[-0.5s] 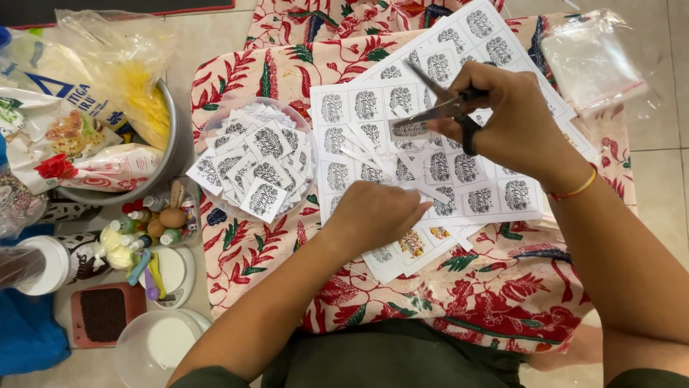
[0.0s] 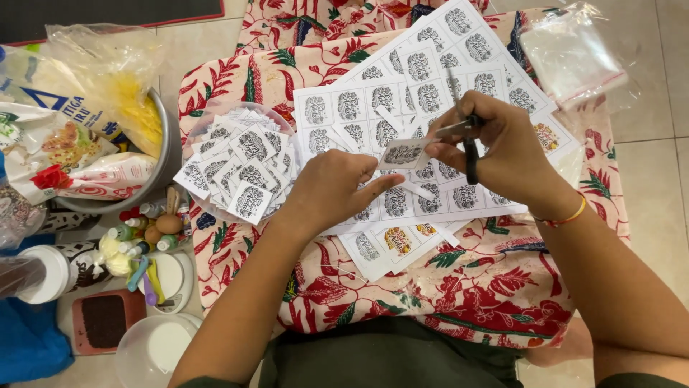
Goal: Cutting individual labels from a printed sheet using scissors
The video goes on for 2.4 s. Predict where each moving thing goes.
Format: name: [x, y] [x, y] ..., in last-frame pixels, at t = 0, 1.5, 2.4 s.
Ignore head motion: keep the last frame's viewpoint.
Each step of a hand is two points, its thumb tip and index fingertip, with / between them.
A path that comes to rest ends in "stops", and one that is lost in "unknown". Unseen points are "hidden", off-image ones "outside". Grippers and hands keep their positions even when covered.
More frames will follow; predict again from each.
black-handled scissors: [463, 127] [414, 175] [415, 174]
small black-and-white printed label: [404, 154] [373, 141] [378, 142]
left hand: [402, 181]/[352, 191] [374, 154]/[357, 199] [378, 154]/[364, 200]
right hand: [428, 152]/[460, 139] [399, 219]/[404, 200] [401, 212]/[403, 196]

